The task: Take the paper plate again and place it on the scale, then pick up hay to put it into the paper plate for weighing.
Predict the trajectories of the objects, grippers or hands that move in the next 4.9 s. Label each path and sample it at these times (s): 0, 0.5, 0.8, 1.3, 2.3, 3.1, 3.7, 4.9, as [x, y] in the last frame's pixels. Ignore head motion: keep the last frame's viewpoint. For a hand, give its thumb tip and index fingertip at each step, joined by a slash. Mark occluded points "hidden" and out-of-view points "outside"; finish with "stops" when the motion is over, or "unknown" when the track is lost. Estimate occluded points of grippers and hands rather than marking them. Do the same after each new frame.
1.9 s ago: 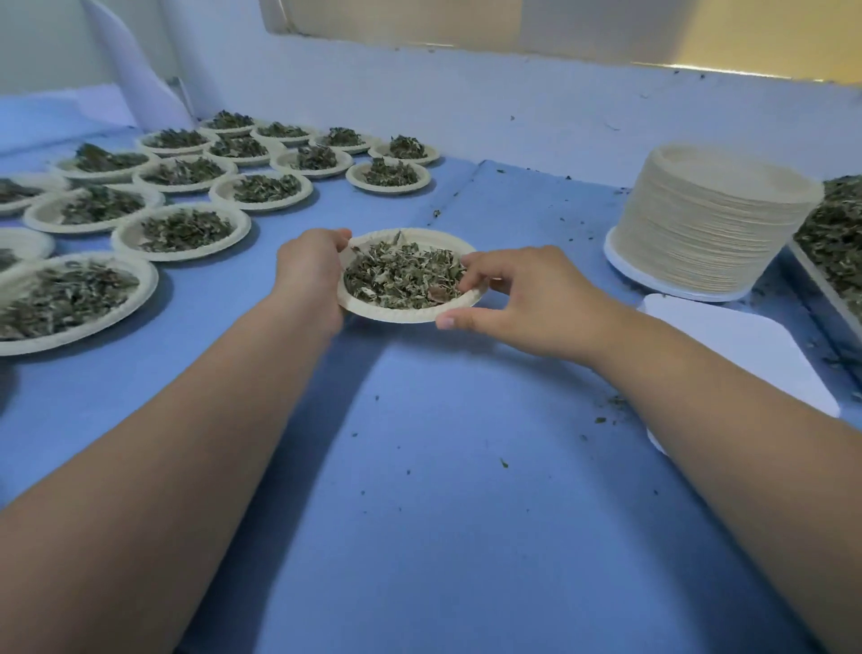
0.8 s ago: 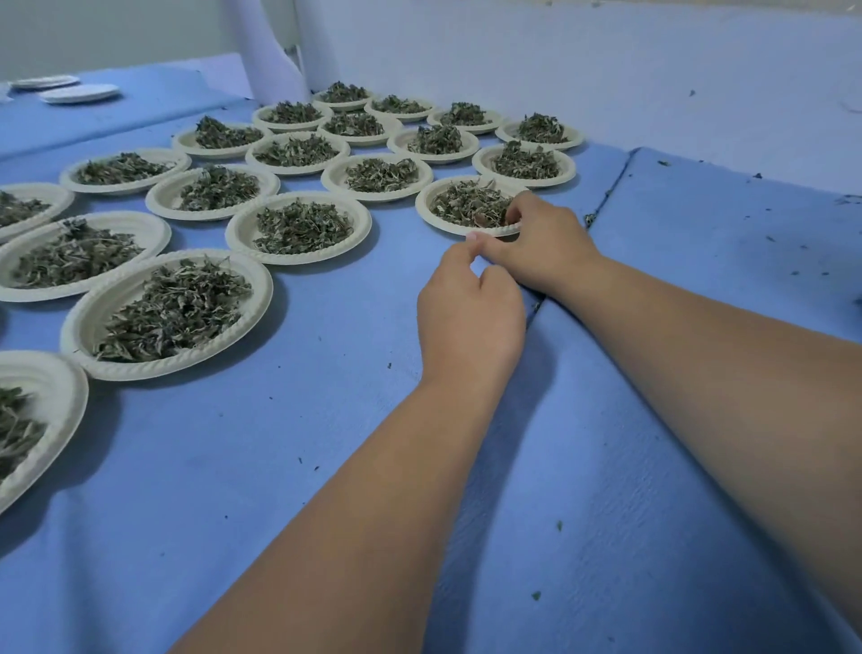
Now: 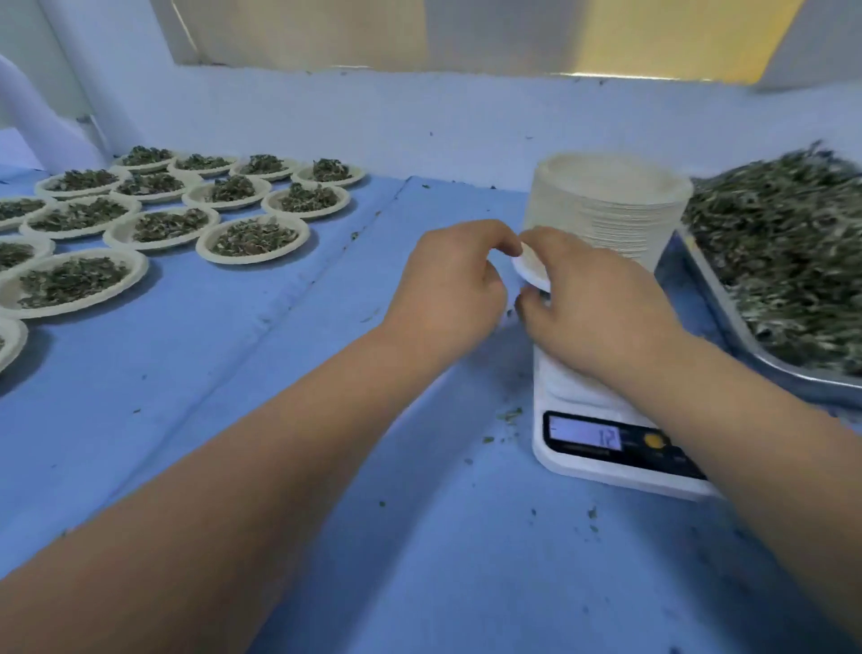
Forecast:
beige paper plate: [613, 179] [613, 179] [613, 179] [628, 177] [612, 309] [617, 351] stops
left hand: [465, 269]/[513, 247] [601, 195]/[615, 203] [601, 199]/[612, 200] [592, 204]/[623, 191] [538, 295]/[569, 273] [494, 302]/[523, 291] [500, 296]/[526, 288] [474, 275]/[505, 273]
right hand: [526, 285]/[520, 238] [740, 311]/[761, 361] [741, 313]/[762, 364] [744, 312]/[764, 366] [744, 314]/[769, 364] [745, 313]/[754, 338] [682, 228]/[685, 246] [684, 223]/[696, 243]

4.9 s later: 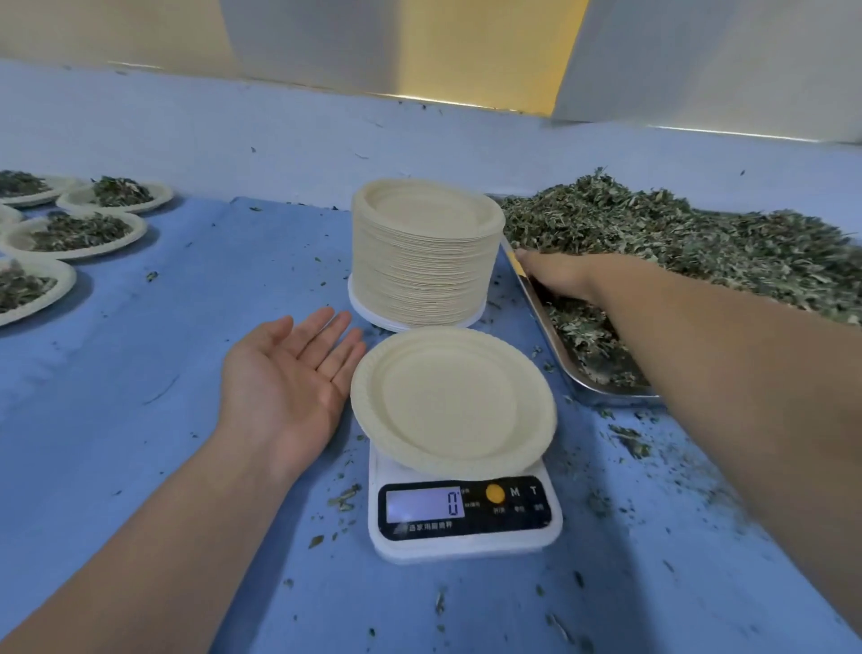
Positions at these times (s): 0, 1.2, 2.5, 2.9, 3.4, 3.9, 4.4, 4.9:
handful of dried hay: hidden hidden hidden hidden hidden [593, 339] [595, 336] [585, 295]
left hand: [294, 325]/[334, 316] [299, 326]/[336, 317] [303, 326]/[338, 317] [304, 324]/[341, 318] [276, 323]/[320, 310] [278, 324]/[322, 311] [282, 324]/[324, 312] [285, 323]/[327, 312]
right hand: [508, 245]/[524, 260] [547, 325]/[563, 341] [561, 313]/[600, 328] [531, 342]/[564, 355] [560, 327]/[594, 369] [578, 298]/[613, 339] [591, 287]/[620, 328] [574, 234]/[611, 283]

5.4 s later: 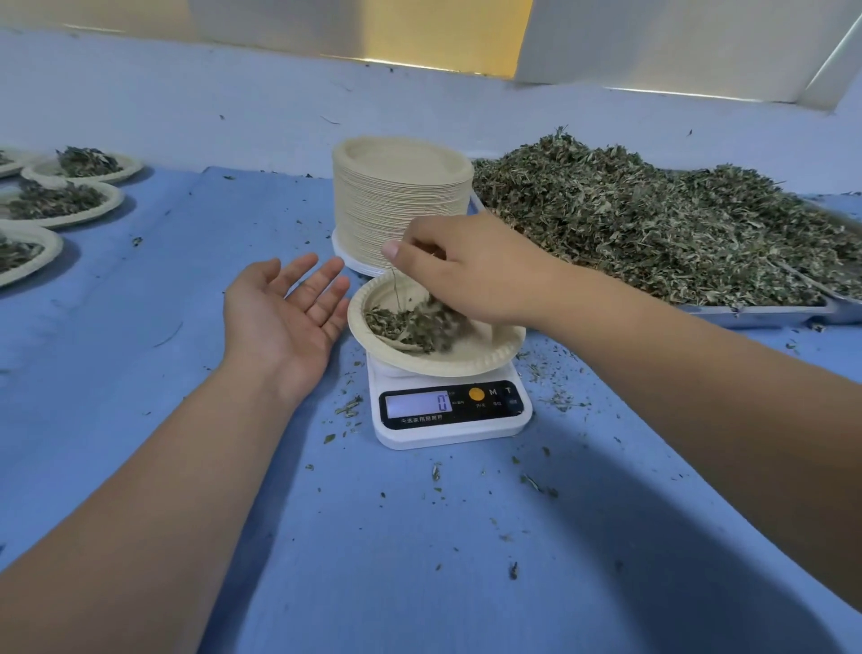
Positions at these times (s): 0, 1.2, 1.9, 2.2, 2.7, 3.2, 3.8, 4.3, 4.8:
beige paper plate: [434, 328] [434, 328] [434, 328] [434, 328] [433, 322] [430, 320] [432, 320] [392, 319] [276, 363]
handful of dried hay: [420, 325] [438, 319] [438, 319] [438, 319] [434, 321] [426, 322] [432, 321] [387, 320] [269, 368]
left hand: [281, 265]/[318, 258] [290, 265]/[325, 261] [294, 266]/[328, 260] [353, 300]/[356, 256] [382, 313]/[373, 264] [374, 316]/[377, 269] [364, 270]/[386, 275] [311, 271]/[341, 260] [153, 371]/[191, 298]
right hand: [389, 243]/[424, 276] [550, 270]/[568, 309] [543, 279]/[552, 302] [512, 264]/[502, 267] [474, 268]/[495, 321] [461, 274]/[489, 330] [486, 278]/[490, 281] [446, 307]/[464, 310] [367, 420]/[379, 377]

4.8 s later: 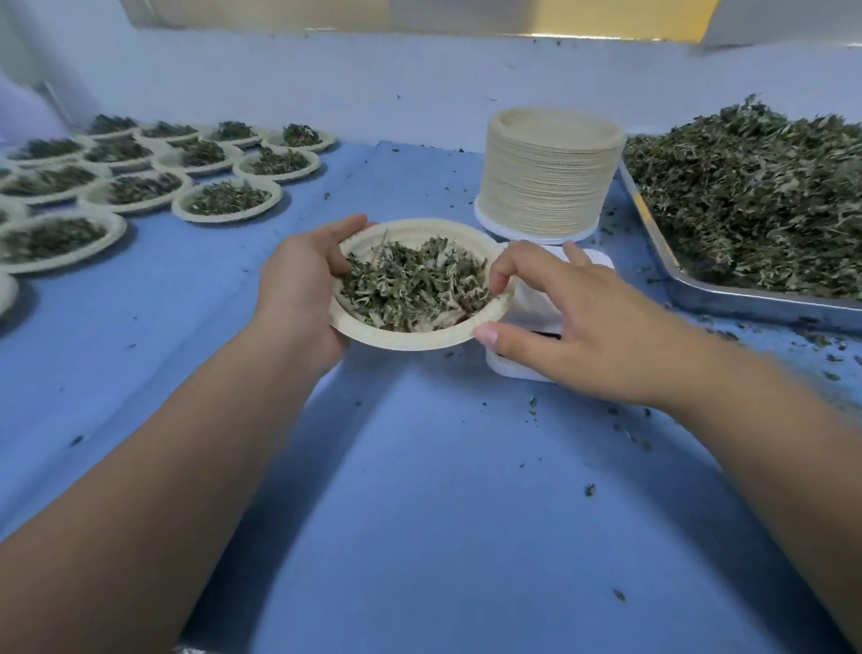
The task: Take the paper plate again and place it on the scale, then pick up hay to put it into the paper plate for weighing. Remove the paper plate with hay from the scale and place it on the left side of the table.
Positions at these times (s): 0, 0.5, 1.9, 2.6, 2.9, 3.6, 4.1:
beige paper plate: [419, 285] [324, 297] [153, 266] [151, 256] [156, 246] stops
handful of dried hay: [414, 286] [323, 296] [168, 264] [170, 253] [159, 254] stops
left hand: [339, 273]/[368, 227] [241, 304]/[273, 241] [64, 293]/[82, 299] [106, 309]/[117, 293] [187, 308]/[173, 226] [495, 210]/[522, 142] [550, 148]/[553, 162]
right hand: [484, 325]/[498, 298] [374, 356]/[374, 322] [162, 289]/[196, 272] [168, 279]/[200, 251] [189, 254]/[203, 231] [615, 232]/[620, 212] [654, 252]/[680, 286]

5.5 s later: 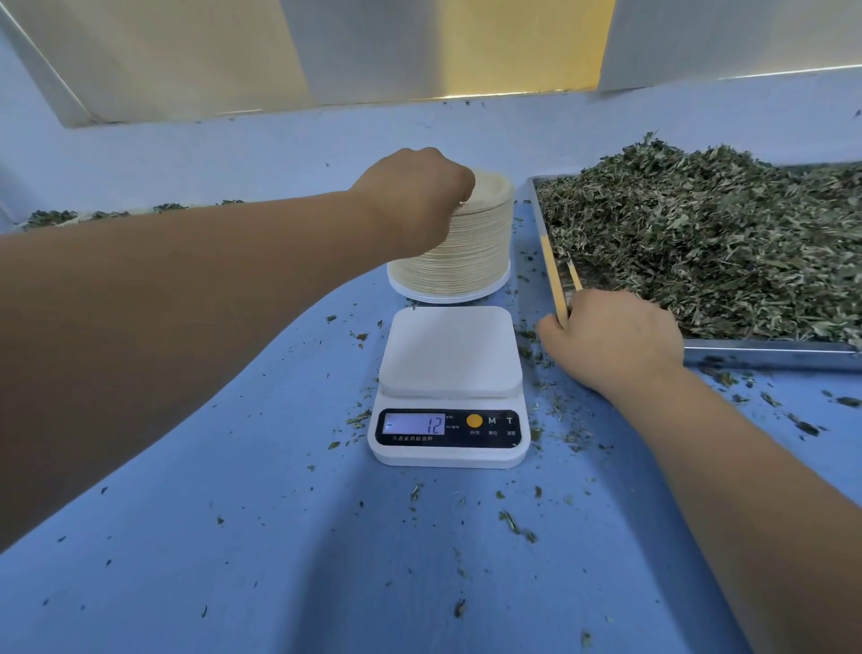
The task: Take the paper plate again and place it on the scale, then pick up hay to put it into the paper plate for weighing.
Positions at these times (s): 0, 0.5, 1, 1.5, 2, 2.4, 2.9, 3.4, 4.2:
beige paper plate: [481, 187] [481, 187] [451, 190] [464, 181] [463, 215] [454, 307] [448, 339] [434, 346] [434, 346]
left hand: [442, 187]/[453, 188] [434, 195]/[458, 176] [445, 205]/[474, 188] [402, 186]/[420, 182] [367, 242]/[395, 218] [386, 298]/[391, 270] [363, 322]/[363, 296] [356, 329]/[365, 303] [358, 332]/[373, 310]
right hand: [557, 309]/[583, 334] [555, 309]/[580, 334] [556, 309]/[584, 332] [559, 311]/[582, 333] [548, 308]/[574, 269] [508, 317]/[506, 256] [521, 318]/[499, 284] [558, 313]/[515, 262] [555, 308]/[533, 276]

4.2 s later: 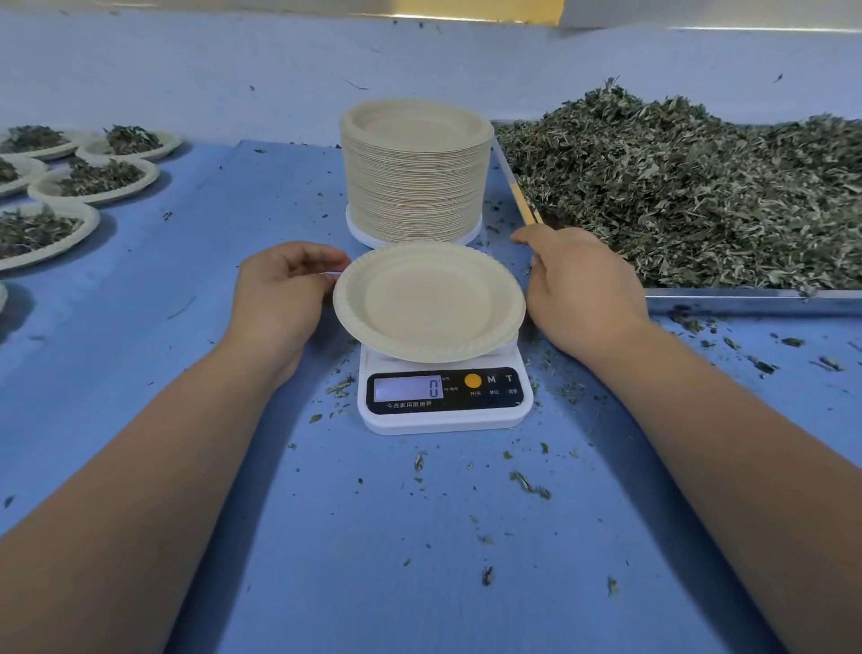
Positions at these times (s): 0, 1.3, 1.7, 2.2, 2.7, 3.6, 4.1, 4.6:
left hand: [324, 288]/[341, 263] [323, 243]/[337, 219] [329, 239]/[339, 215] [331, 239]/[341, 214] [332, 239]/[346, 215] [334, 241]/[345, 216] [336, 247]/[348, 220] [337, 249]/[351, 224]
right hand: [541, 259]/[516, 225] [539, 167]/[518, 168] [518, 186]/[539, 166] [527, 204]/[518, 193] [563, 210]/[595, 193] [591, 238]/[587, 246] [613, 230]/[612, 234] [615, 223]/[616, 243]

